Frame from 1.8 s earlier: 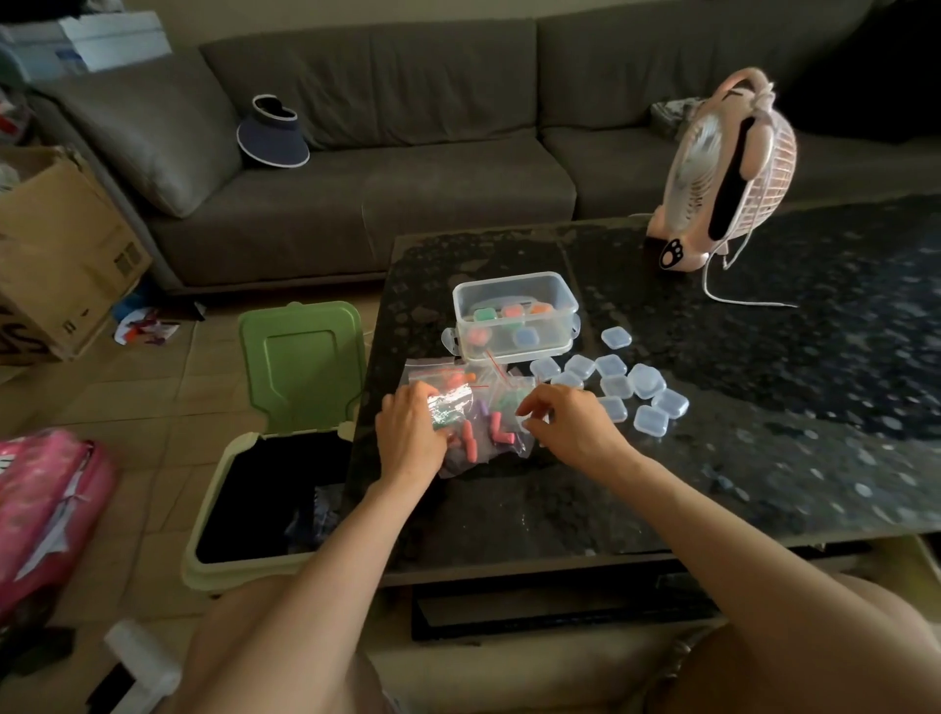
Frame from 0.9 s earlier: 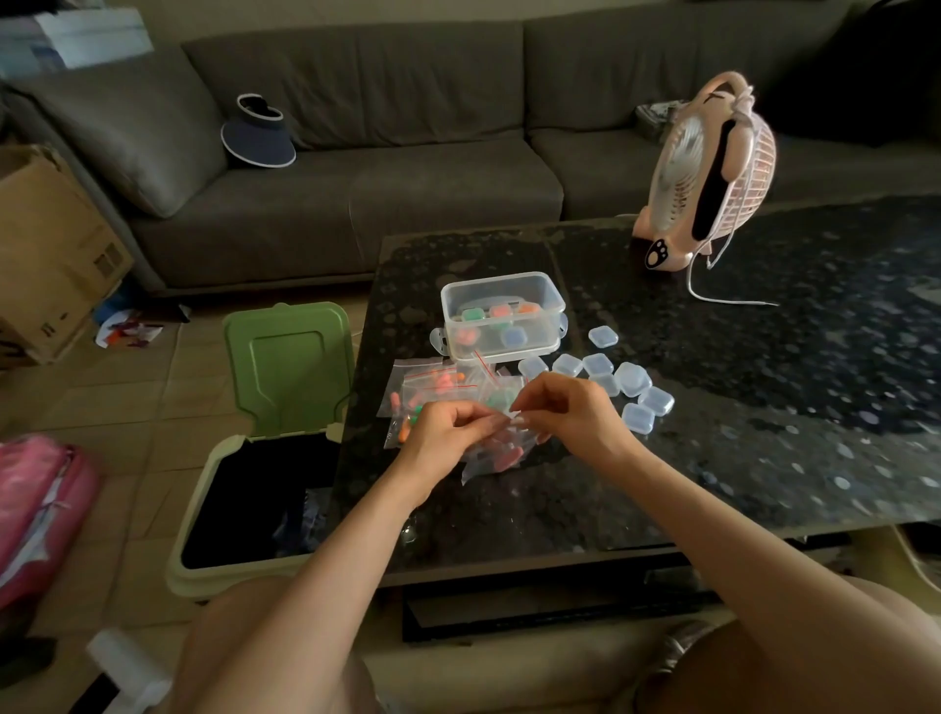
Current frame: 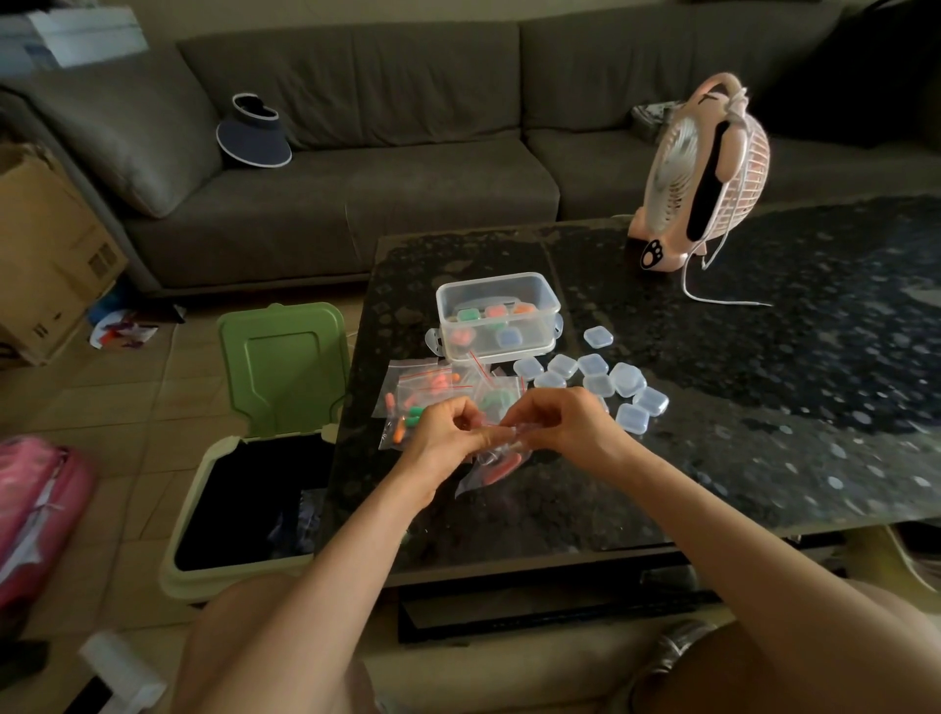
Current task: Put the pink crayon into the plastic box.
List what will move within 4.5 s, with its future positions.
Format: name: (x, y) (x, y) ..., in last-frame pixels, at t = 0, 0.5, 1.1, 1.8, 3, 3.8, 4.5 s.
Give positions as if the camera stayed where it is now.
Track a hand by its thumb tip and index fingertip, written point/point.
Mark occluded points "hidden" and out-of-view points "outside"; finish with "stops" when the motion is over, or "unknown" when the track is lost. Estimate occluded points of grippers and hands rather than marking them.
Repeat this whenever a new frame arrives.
clear zip bag: (493, 461) (487, 464) (502, 461) (499, 454) (518, 446) (540, 451) (556, 438)
pair of pink crayons: (501, 468) (491, 466) (509, 464) (499, 467) (520, 455) (560, 444) (576, 424)
left hand: (514, 433)/(487, 428) (511, 440)/(494, 420) (504, 432)/(497, 427) (490, 430)/(482, 428) (506, 411)/(508, 431) (496, 423)/(493, 426) (526, 442)/(501, 435)
right hand: (509, 439)/(504, 427) (510, 447)/(515, 432) (515, 430)/(510, 423) (511, 428)/(504, 423) (530, 421)/(536, 422) (581, 461)/(574, 433) (592, 426)/(605, 422)

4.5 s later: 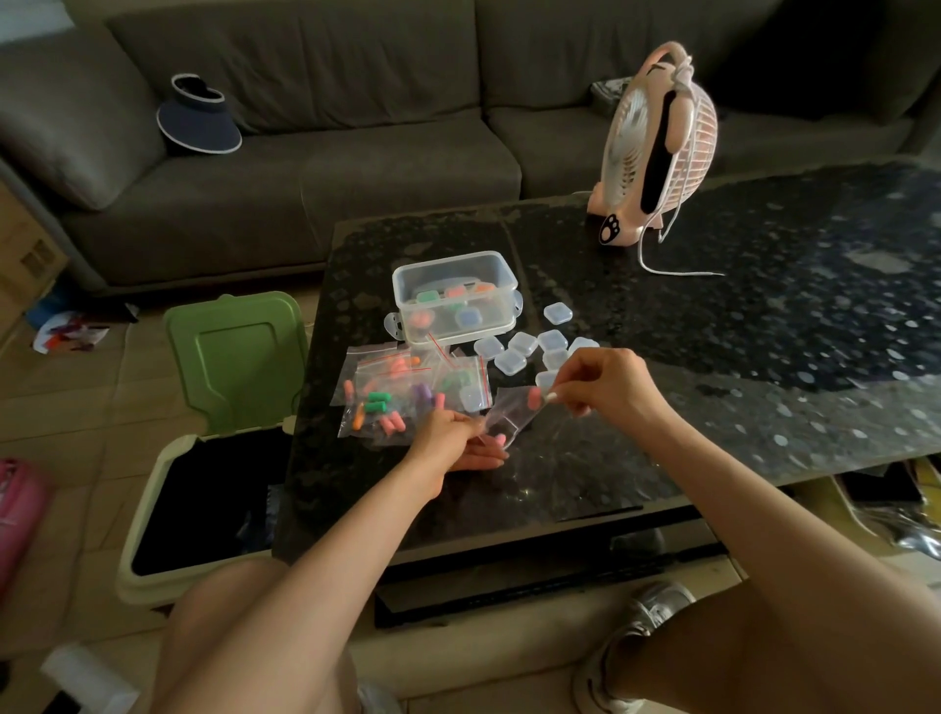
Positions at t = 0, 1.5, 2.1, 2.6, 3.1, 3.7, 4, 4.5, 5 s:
clear zip bag: (510, 414) (409, 461) (409, 477) stops
pair of pink crayons: (532, 399) (492, 442) stops
small clear plastic box: (547, 380) (544, 384) (490, 382) (462, 391) (463, 398) (460, 398) (464, 395) (460, 401) (449, 396)
left hand: (486, 421)/(463, 415) (402, 411)/(410, 399) (464, 409)/(445, 378) (488, 407)/(464, 374) (490, 410)/(460, 387) (482, 413)/(454, 382) (483, 418)/(458, 377) (452, 381)/(453, 383) (447, 392)/(432, 378)
right hand: (547, 400)/(559, 395) (549, 389)/(535, 364) (492, 390)/(487, 371) (472, 401)/(465, 366) (463, 398)/(460, 384) (469, 398)/(464, 383) (484, 398)/(479, 382) (480, 410)/(479, 396) (482, 425)/(482, 392)

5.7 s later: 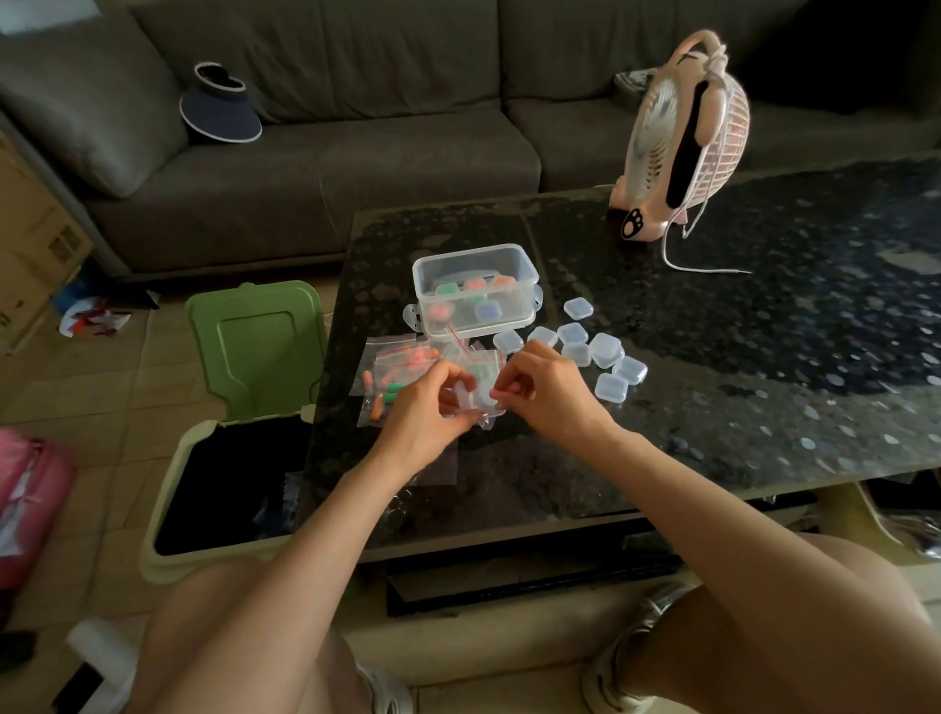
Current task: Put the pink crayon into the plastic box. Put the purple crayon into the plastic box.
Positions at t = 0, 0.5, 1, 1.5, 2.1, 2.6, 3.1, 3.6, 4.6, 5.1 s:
clear zip bag: (438, 468) (438, 468) (438, 468) (438, 468) (438, 468) (407, 422) (363, 373) (164, 342) hidden hidden
pair of pink crayons: (503, 400) (496, 407) (497, 405) (485, 396) (489, 356) (488, 331) (458, 282) stops
small clear plastic box: (478, 399) (489, 402) (490, 399) (480, 397) (489, 352) (489, 329) (458, 282) stops
left hand: (489, 412)/(473, 385) (494, 413)/(478, 385) (504, 409)/(482, 379) (490, 411)/(483, 378) (433, 430)/(365, 378) (423, 401)/(418, 394) (395, 381)/(381, 352) (167, 343)/(153, 340) (396, 338)/(387, 332) (474, 398)/(473, 394)
right hand: (497, 398)/(504, 390) (510, 383)/(505, 372) (496, 400)/(494, 375) (479, 386)/(483, 381) (487, 355)/(491, 347) (488, 328)/(497, 322) (487, 308)/(483, 308) (469, 355)/(461, 352) (523, 362)/(517, 358) (543, 374)/(529, 344)

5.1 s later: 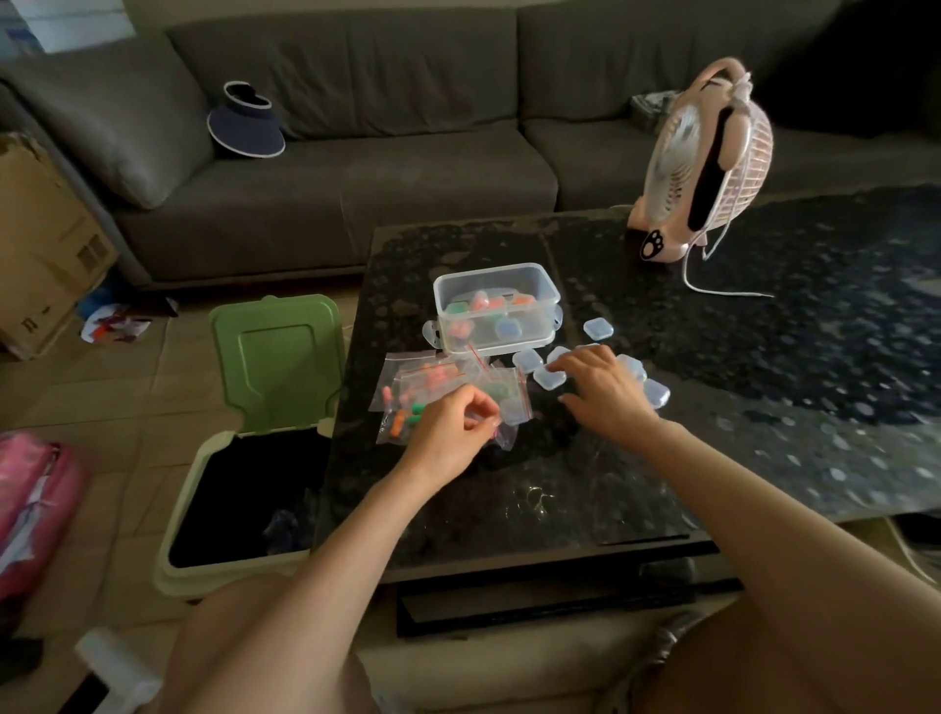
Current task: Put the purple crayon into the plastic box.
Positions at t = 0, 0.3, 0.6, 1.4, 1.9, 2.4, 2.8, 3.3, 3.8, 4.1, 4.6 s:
clear zip bag: hidden hidden hidden (492, 393) (505, 386) (517, 341) (527, 407) (519, 450) (491, 465) (503, 468) (501, 474)
purple crayon: hidden hidden hidden (474, 406) (499, 411) (509, 361) (526, 424) (520, 467) (493, 476) (506, 474) (502, 490)
purple crayon: hidden hidden hidden hidden hidden hidden (527, 432) (522, 474) (497, 482) (509, 483) (498, 498)
zip bag of pink crayons: hidden hidden hidden hidden hidden (461, 387) (481, 376) hidden hidden hidden hidden
left hand: (496, 418)/(495, 414) (500, 427)/(498, 420) (485, 415)/(480, 412) (480, 444)/(449, 399) (525, 463)/(481, 404) (433, 379)/(433, 383) (499, 387)/(463, 359) (517, 421)/(499, 400) (518, 431)/(487, 424) (518, 423)/(495, 413) (516, 430)/(491, 414)
right hand: (564, 395)/(550, 364) (555, 393)/(538, 363) (561, 388)/(541, 356) (511, 377)/(513, 372) (528, 364)/(528, 361) (537, 334)/(540, 338) (537, 380)/(532, 376) (530, 421)/(530, 410) (506, 443)/(504, 419) (509, 433)/(503, 416) (506, 448)/(510, 423)

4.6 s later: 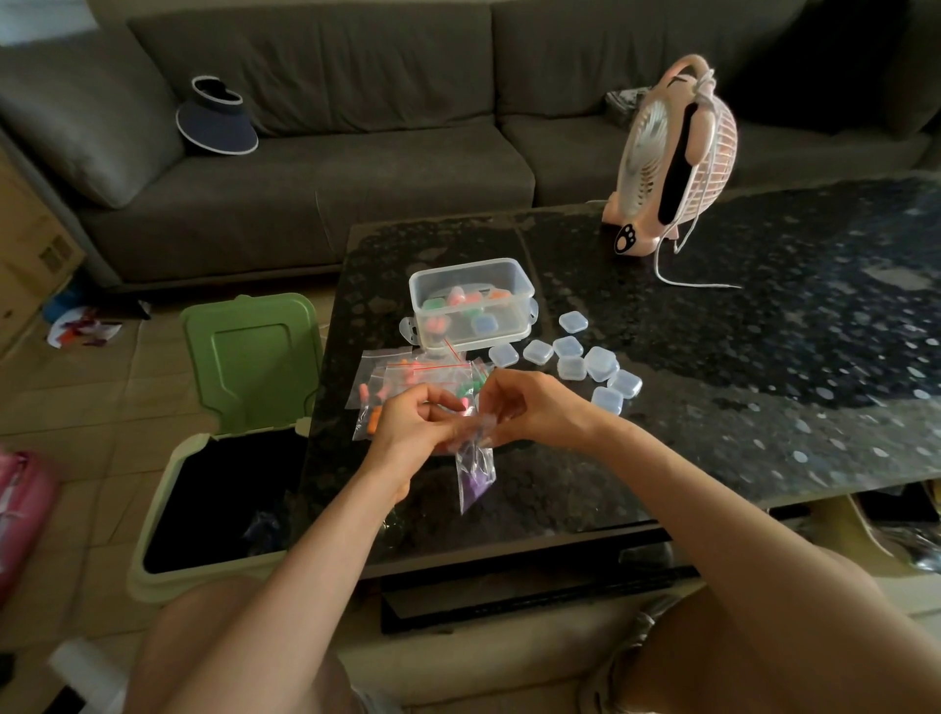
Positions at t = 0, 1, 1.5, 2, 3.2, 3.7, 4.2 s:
clear zip bag: (475, 467) (483, 452) (497, 451) (493, 447) (498, 428) (495, 429) (521, 461)
purple crayon: (476, 481) (483, 462) (502, 462) (506, 459) (512, 413) (508, 414) (509, 437)
purple crayon: (473, 490) (481, 471) (505, 471) (510, 464) (522, 405) (516, 406) (541, 480)
left hand: (489, 423)/(466, 407) (478, 414)/(466, 424) (469, 414)/(461, 419) (463, 403)/(444, 416) (465, 418)/(471, 440) (462, 414)/(467, 437) (486, 444)/(483, 439)
right hand: (481, 441)/(484, 416) (501, 423)/(491, 410) (517, 423)/(500, 395) (533, 435)/(520, 420) (538, 407)/(532, 390) (531, 403)/(521, 386) (534, 417)/(494, 413)

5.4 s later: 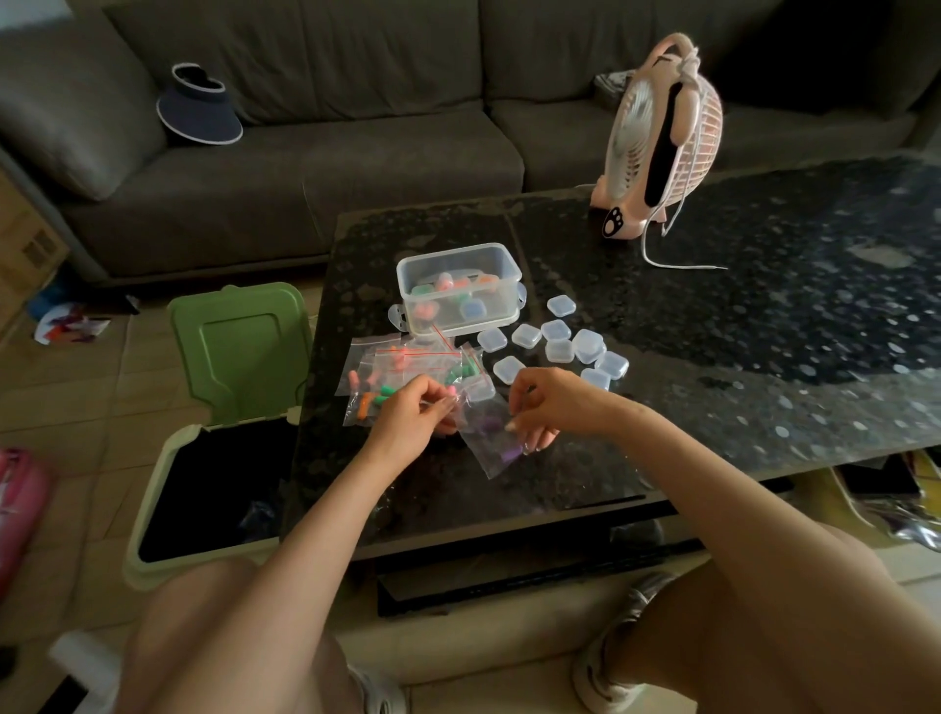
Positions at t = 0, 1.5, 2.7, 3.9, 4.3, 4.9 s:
clear zip bag: (493, 436) (430, 380) (368, 437) stops
purple crayon: (491, 427) (464, 437) stops
small clear plastic box: (509, 369) (508, 368) (475, 383) (478, 388) (441, 376) (414, 381)
left hand: (451, 396)/(451, 403) (402, 380)/(405, 372) (496, 416)/(472, 362) (487, 412)/(462, 382) (464, 399)/(434, 371) (450, 399)/(409, 372)
right hand: (511, 426)/(515, 415) (510, 371)/(499, 355) (477, 394)/(470, 356) (482, 385)/(480, 363) (507, 399)/(487, 382) (466, 443)/(463, 430)

